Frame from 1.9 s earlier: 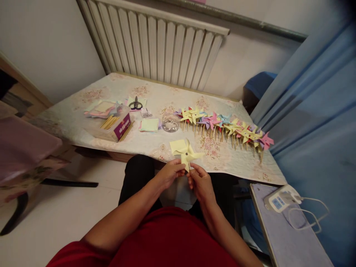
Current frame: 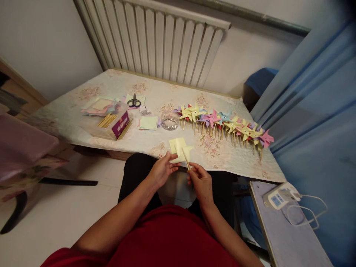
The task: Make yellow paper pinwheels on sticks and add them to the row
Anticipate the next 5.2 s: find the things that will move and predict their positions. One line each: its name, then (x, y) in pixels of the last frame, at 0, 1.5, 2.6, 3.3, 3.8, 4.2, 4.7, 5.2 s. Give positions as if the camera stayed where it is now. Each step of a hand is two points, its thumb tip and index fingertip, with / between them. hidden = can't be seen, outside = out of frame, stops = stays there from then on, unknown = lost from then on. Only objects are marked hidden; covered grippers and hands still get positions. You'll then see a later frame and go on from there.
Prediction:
yellow paper pinwheel on a stick: (182, 154) (181, 153) (182, 149) (186, 149) (188, 150) (188, 150) (191, 149) (197, 148)
left hand: (172, 152)/(177, 156) (190, 167)/(187, 170) (182, 163)/(178, 161) (179, 159)/(176, 157) (177, 154)/(175, 156) (173, 150)/(173, 155) (158, 146)/(159, 147) (157, 140)/(156, 141)
right hand: (189, 170)/(188, 164) (187, 169)/(187, 168) (189, 172)/(189, 172) (193, 172)/(194, 171) (195, 173)/(195, 173) (195, 172)/(195, 172) (197, 171)/(197, 171) (203, 167)/(202, 167)

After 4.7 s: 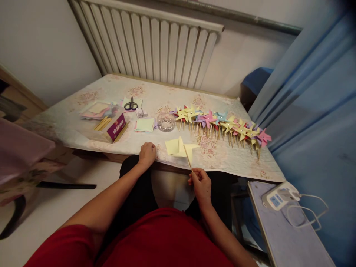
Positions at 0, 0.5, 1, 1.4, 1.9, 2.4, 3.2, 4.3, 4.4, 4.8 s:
yellow paper pinwheel on a stick: (185, 150) (192, 149) (196, 147) (198, 149) (199, 149) (198, 150) (190, 154) (182, 151) (183, 150) (198, 144)
left hand: (153, 148)/(155, 149) (153, 142)/(153, 143) (153, 143)/(153, 143) (153, 143)/(153, 143) (153, 143)/(153, 143) (153, 144)/(153, 143) (192, 167)/(189, 169) (188, 161)/(185, 163) (188, 162)/(185, 164) (160, 147)/(160, 150)
right hand: (191, 172)/(192, 172) (198, 168)/(198, 168) (199, 165)/(199, 167) (199, 165)/(198, 167) (199, 166)/(199, 166) (199, 168)/(199, 167) (191, 174)/(190, 174) (186, 176)/(187, 179) (188, 174)/(189, 177) (198, 168)/(197, 172)

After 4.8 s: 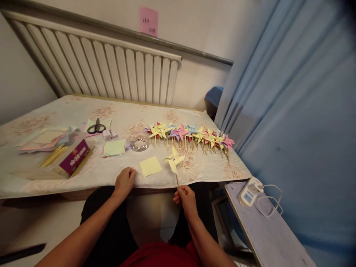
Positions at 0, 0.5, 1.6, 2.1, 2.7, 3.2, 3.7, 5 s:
yellow paper pinwheel on a stick: (174, 160) (194, 146) (212, 138) (216, 138) (217, 138) (216, 139) (217, 138) (220, 138)
left hand: (135, 171)/(135, 174) (129, 163)/(127, 166) stops
right hand: (177, 186)/(177, 190) (197, 171)/(195, 173) (213, 160)/(211, 161) (215, 160)/(212, 160) (216, 160)/(214, 160) (216, 160)/(214, 160) (217, 160)/(215, 159) (219, 157)/(217, 157)

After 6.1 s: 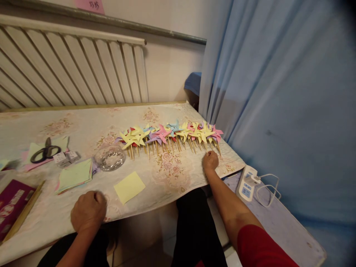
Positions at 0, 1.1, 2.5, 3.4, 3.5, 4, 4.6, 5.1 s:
left hand: (98, 193)/(98, 198) (98, 195)/(98, 198) (98, 196)/(101, 197) (131, 191)/(132, 180) (132, 192)/(131, 180) (129, 198)/(129, 185) (128, 200)/(128, 187) (128, 201)/(128, 188)
right hand: (208, 154)/(208, 153) (209, 162)/(206, 164) (134, 210)/(131, 193) (133, 209)/(131, 192) (133, 209)/(131, 192) (134, 211)/(132, 193) (129, 217)/(126, 195) (132, 213)/(130, 193)

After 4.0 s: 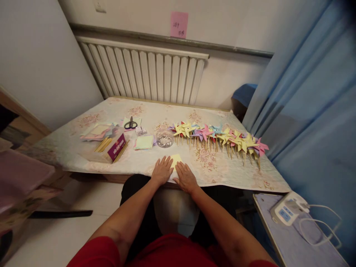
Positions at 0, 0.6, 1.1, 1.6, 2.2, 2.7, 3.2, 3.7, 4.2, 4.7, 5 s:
left hand: (172, 168)/(173, 160) (171, 169)/(173, 161) (171, 170)/(173, 161) (169, 172)/(169, 163) (169, 176)/(169, 164) (173, 179)/(173, 168) stops
right hand: (174, 178)/(175, 166) (171, 180)/(171, 165) (172, 179)/(173, 165) (177, 181)/(178, 167) (180, 182)/(182, 169) (173, 182)/(173, 168) (180, 182)/(181, 168) (169, 174)/(168, 163) (171, 171)/(171, 161) (177, 176)/(176, 164) (179, 180)/(177, 170)

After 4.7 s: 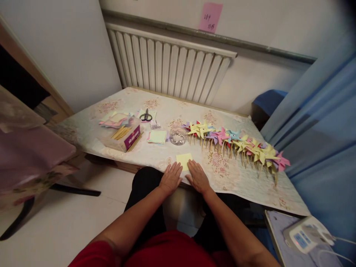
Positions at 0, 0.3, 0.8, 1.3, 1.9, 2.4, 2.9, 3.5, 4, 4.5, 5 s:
yellow paper square: (185, 161) (185, 161) (187, 161) (185, 160) (186, 160) (185, 159) (186, 160) (186, 158) (188, 159) (201, 171) (200, 171)
left hand: (181, 178)/(182, 167) (179, 177)/(181, 167) (184, 166)/(185, 161) (187, 166)/(187, 160) (187, 166)/(186, 162) (187, 166)/(186, 161) (187, 166)/(186, 161) (186, 164)/(186, 163) (187, 159)/(189, 160) (199, 171)/(201, 167) (203, 175)/(200, 166)
right hand: (186, 175)/(187, 163) (188, 180)/(187, 169) (197, 176)/(197, 167) (198, 176)/(196, 169) (197, 176)/(196, 169) (197, 176)/(196, 169) (197, 176)/(196, 169) (197, 176)/(196, 169) (201, 174)/(198, 170) (207, 170)/(202, 166) (204, 172)/(201, 168)

